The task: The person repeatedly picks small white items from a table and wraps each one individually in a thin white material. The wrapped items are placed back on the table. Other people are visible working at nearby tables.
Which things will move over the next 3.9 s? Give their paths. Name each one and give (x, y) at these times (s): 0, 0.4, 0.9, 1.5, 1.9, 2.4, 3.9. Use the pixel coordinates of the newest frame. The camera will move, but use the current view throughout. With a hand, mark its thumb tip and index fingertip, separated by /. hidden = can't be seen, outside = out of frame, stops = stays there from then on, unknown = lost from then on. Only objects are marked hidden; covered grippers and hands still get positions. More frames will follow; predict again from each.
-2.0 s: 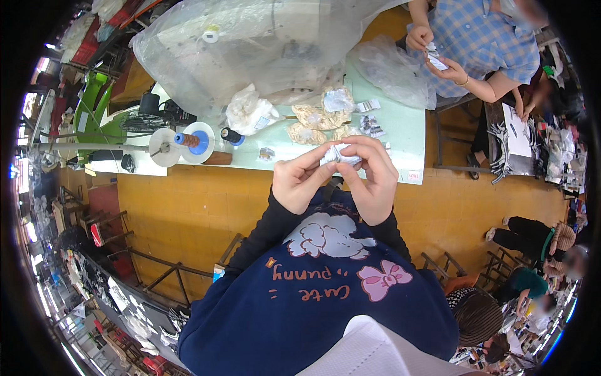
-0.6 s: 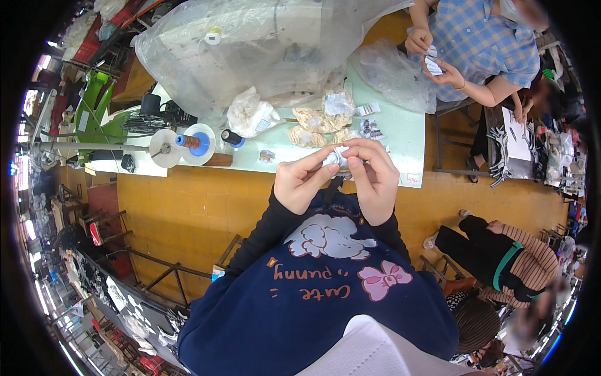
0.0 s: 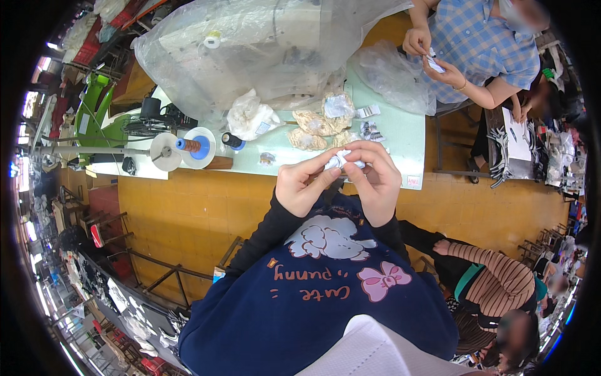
bundle of small white labels: (343, 160) (346, 160) (344, 154) (352, 151) (348, 153) (352, 161) (351, 168)
right hand: (345, 166)/(349, 156) (349, 160)/(351, 155) (349, 158)/(347, 149) (353, 156)/(354, 147) (352, 159)/(350, 151) (353, 166)/(352, 158) (348, 172)/(352, 163)

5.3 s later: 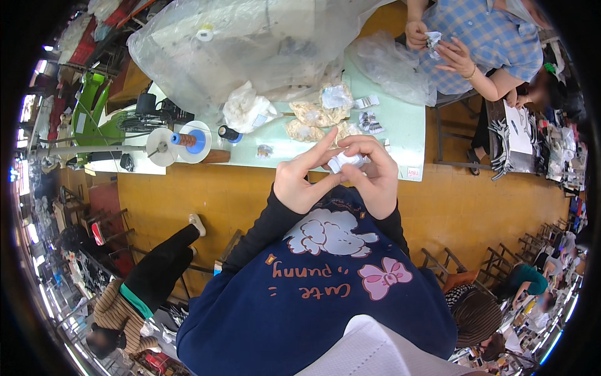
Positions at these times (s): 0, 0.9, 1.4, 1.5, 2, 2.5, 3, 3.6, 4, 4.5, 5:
bundle of small white labels: (347, 162) (287, 149) stops
bundle of small white labels: hidden (380, 153) (380, 153) (380, 153) (381, 153) (389, 154) (342, 150) (327, 156) (331, 165) stops
left hand: (342, 179)/(335, 128) (293, 150)/(284, 141) (285, 153)/(266, 142) (288, 151)/(270, 136) (285, 172)/(279, 166) (336, 169)/(338, 153) (334, 156)/(342, 142) (326, 168)/(328, 151) (332, 178)/(332, 152) (329, 183)/(331, 156) (329, 183)/(328, 155)
right hand: (342, 164)/(346, 150) (379, 203)/(384, 187) (383, 191)/(386, 176) (385, 184)/(388, 170) (379, 163)/(386, 153) (378, 154)/(391, 143) (356, 164)/(356, 146) (341, 173)/(340, 164) (343, 172)/(349, 159) (343, 179)/(350, 159) (346, 178)/(353, 155)

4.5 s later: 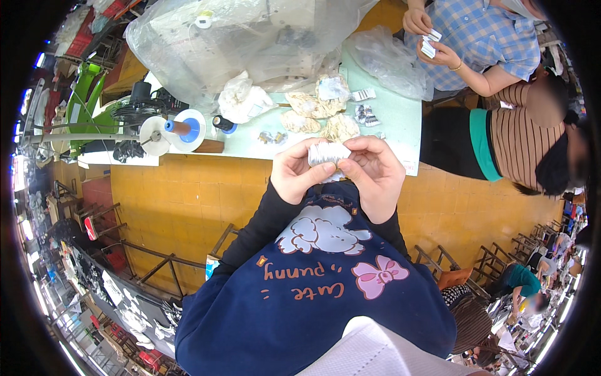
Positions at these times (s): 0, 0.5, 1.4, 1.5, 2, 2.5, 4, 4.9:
right hand: (341, 164)/(348, 144) (345, 162)/(352, 140) (339, 156)/(340, 146) (339, 159)/(339, 149) (338, 161)/(339, 151) (339, 151)/(339, 143) (342, 156)/(341, 149) (340, 151)/(340, 143)

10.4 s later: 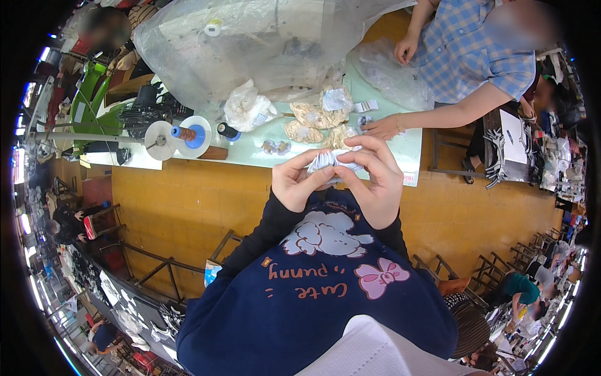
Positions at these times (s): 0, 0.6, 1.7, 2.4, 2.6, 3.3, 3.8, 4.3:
right hand: (340, 169)/(343, 158) (343, 166)/(344, 157) (338, 169)/(343, 158) (338, 166)/(345, 155) (337, 168)/(344, 154) (347, 155)/(346, 147) (342, 161)/(345, 148) (347, 162)/(344, 153)

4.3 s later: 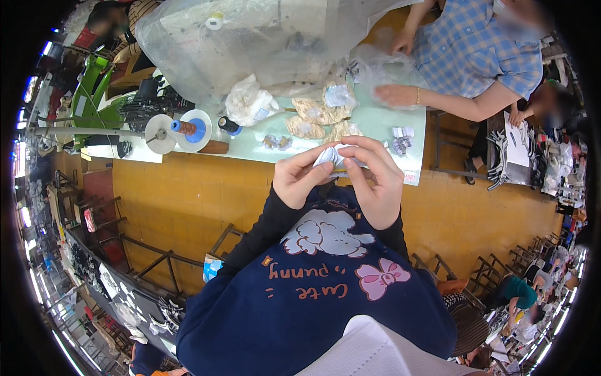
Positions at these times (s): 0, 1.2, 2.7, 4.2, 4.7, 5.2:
right hand: (348, 160)/(345, 151) (345, 162)/(344, 154) (334, 163)/(346, 152) (346, 154)/(346, 146) (340, 157)/(346, 147) (345, 156)/(346, 149)

